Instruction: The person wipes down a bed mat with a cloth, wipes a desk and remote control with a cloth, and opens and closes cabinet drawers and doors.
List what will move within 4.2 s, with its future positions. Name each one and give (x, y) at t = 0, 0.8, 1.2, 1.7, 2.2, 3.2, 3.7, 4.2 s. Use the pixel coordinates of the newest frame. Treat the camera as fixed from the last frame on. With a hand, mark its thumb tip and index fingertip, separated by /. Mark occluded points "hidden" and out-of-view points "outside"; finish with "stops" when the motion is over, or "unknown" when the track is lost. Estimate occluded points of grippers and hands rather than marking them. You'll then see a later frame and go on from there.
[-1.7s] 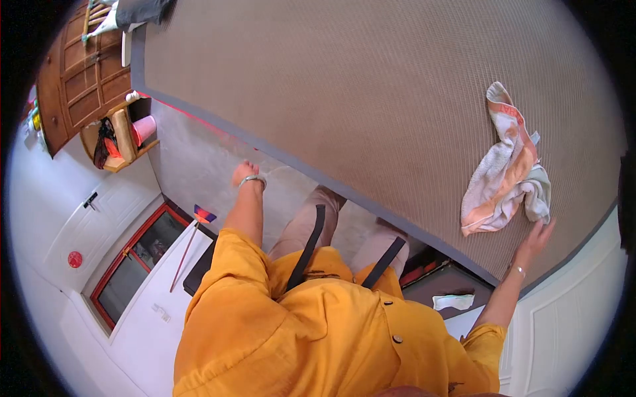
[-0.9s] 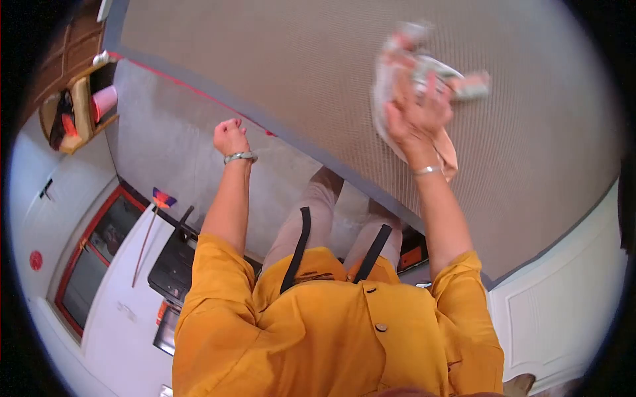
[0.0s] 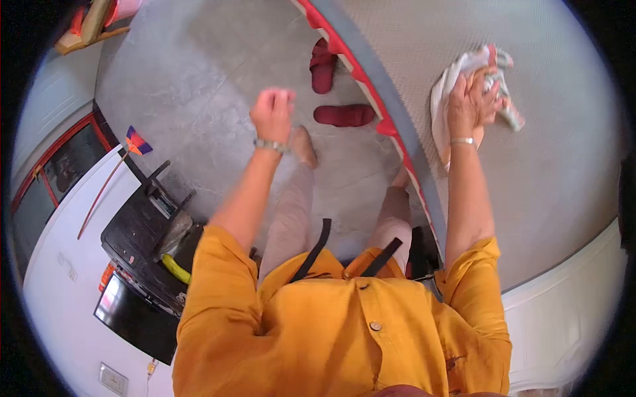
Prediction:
white and peach cloth: (469, 91) (473, 81) (476, 80) (467, 98) (503, 29) (463, 118) outside (217, 22)
left hand: (283, 92)/(287, 94) outside outside outside outside outside (161, 97)/(163, 98) (130, 156)/(134, 159)
right hand: (460, 81)/(482, 73) (456, 70)/(478, 62) (456, 72)/(476, 64) (485, 97)/(500, 90) (509, 14)/(527, 21) (444, 94)/(476, 115) unknown

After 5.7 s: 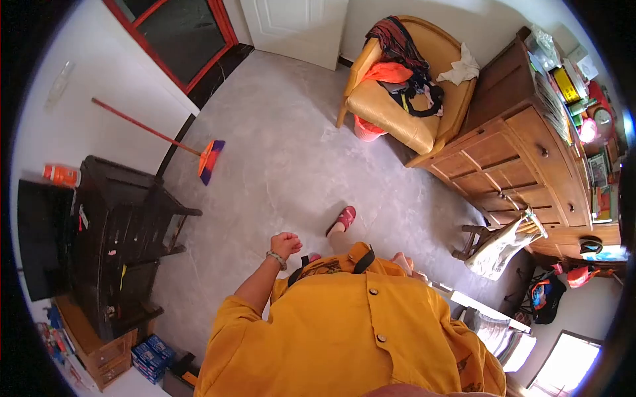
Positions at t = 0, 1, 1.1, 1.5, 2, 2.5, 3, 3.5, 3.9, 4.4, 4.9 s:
white and peach cloth: (404, 263) (389, 272) (380, 279) (377, 260) (407, 249) (405, 184) (333, 160) (269, 135) (152, 161) (112, 202) (106, 201)
left hand: (297, 240)/(297, 238) (366, 137)/(365, 138) (368, 135)/(367, 136) (369, 130)/(368, 130) (265, 214)/(264, 214) (281, 259)/(278, 261) (252, 283)/(252, 285) (243, 287)/(244, 288) (248, 290)/(250, 292) (212, 310)/(215, 309) (110, 275)/(110, 274)
right hand: (395, 268)/(394, 264) (389, 276)/(388, 274) (379, 284)/(379, 281) (380, 264)/(377, 268) (400, 236)/(403, 241) (393, 182)/(400, 179) (315, 167)/(322, 160) (251, 140)/(256, 138) (132, 158)/(133, 160) (107, 211)/(102, 208) (94, 214)/(87, 203)

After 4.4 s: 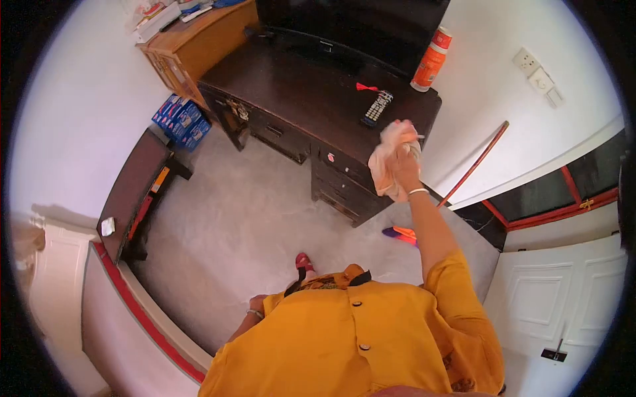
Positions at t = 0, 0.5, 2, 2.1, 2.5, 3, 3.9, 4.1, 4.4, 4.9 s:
white and peach cloth: (394, 157) (398, 150) (407, 125) (407, 125) (407, 125) (407, 125) (401, 130) (403, 131) (414, 120) (380, 100)
black remote control: (377, 108) (377, 108) (377, 108) (377, 108) (377, 108) (377, 108) (383, 104) (380, 104) (354, 109) (303, 115)
small red plastic piece: (366, 87) (366, 87) (414, 105) (418, 107) (475, 152) (409, 318) hidden hidden hidden hidden
left hand: (269, 300)/(270, 301) (305, 167)/(305, 164) (406, 101)/(409, 104) (410, 104)/(413, 107) (431, 132)/(433, 136) (377, 121)/(378, 125) (382, 123)/(381, 99) (372, 119)/(375, 97) (348, 122)/(347, 101) (301, 131)/(297, 113)
right hand: (391, 167)/(394, 155) (389, 142)/(405, 128) (417, 97)/(413, 95) (421, 98)/(417, 95) (480, 151)/(476, 146) (399, 315)/(399, 317) (404, 123)/(421, 112) (396, 119)/(411, 108) (406, 106)/(421, 98) (371, 91)/(381, 81)

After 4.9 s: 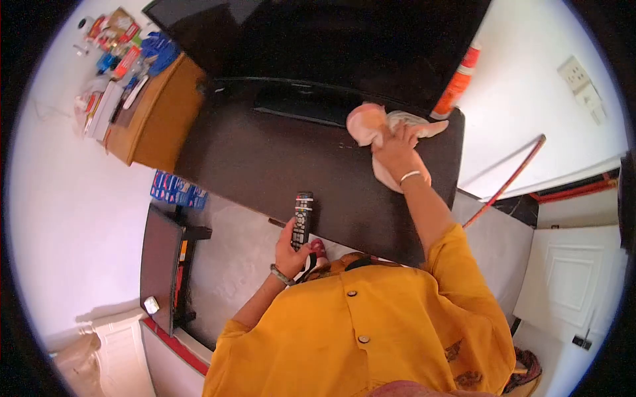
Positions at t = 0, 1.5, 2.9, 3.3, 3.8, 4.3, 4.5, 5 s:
white and peach cloth: (388, 134) (305, 186) (242, 140) (253, 163) (256, 141) (266, 143) (264, 134) (253, 139)
black remote control: (301, 219) (409, 185) (395, 186) stops
left hand: (306, 246)/(292, 219) (387, 198)/(403, 181) (220, 167)/(222, 159) (244, 146)/(241, 132) (235, 107)/(233, 104) (269, 102)/(264, 89) (272, 85)/(270, 71) (269, 116)/(275, 96)
right hand: (376, 146)/(386, 125) (301, 226)/(301, 210) (232, 163)/(220, 150) (258, 167)/(259, 150) (260, 146)/(263, 128) (300, 172)/(302, 151) stops

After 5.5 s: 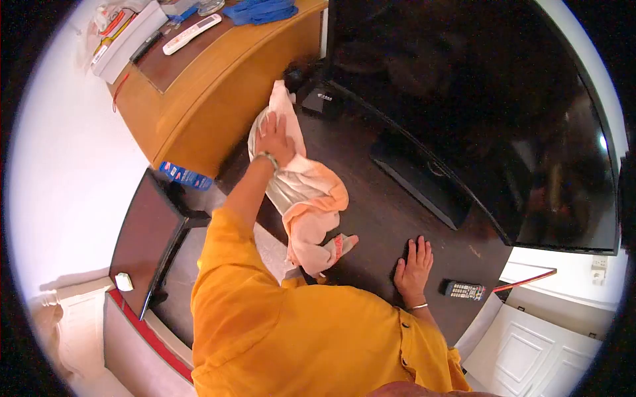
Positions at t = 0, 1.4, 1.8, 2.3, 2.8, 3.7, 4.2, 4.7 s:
white and peach cloth: (303, 189) (345, 269) (330, 292) (302, 234) (256, 257) hidden hidden hidden
left hand: (288, 140)/(280, 118) (366, 256)/(367, 241) (302, 315)/(301, 304) (240, 327)/(243, 320) (216, 343)/(219, 338) (225, 312)/(231, 311) (238, 308)/(239, 306) (246, 301)/(246, 302)
right hand: (403, 260)/(413, 241) (365, 266)/(379, 236) (342, 278)/(341, 257) (313, 218)/(319, 201) (216, 259)/(211, 248) (192, 158)/(189, 149) (180, 140)/(180, 138) (193, 157)/(192, 154)

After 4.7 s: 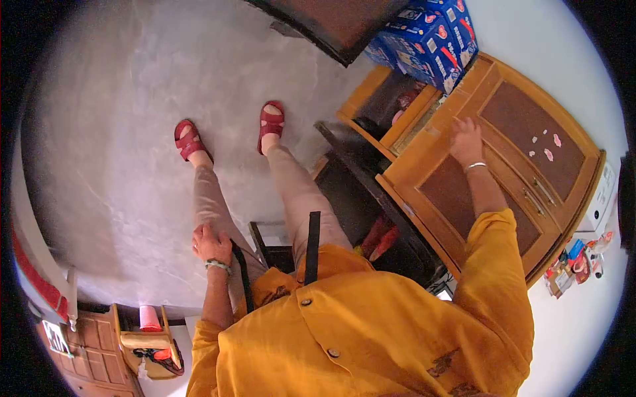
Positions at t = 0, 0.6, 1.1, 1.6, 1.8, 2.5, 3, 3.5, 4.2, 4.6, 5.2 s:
left hand: (220, 234)/(207, 222) (210, 224)/(198, 215) (210, 223)/(198, 214) (210, 223)/(198, 214) (210, 223)/(198, 214) (210, 224)/(199, 216) (212, 222)/(201, 216) (215, 219)/(203, 214) stops
right hand: (455, 139)/(455, 127) (390, 148)/(394, 140) (388, 152)/(392, 142) (389, 153)/(393, 143) (380, 144)/(383, 135) (360, 149)/(363, 143) (380, 135)/(384, 135) (383, 134)/(387, 130) stops

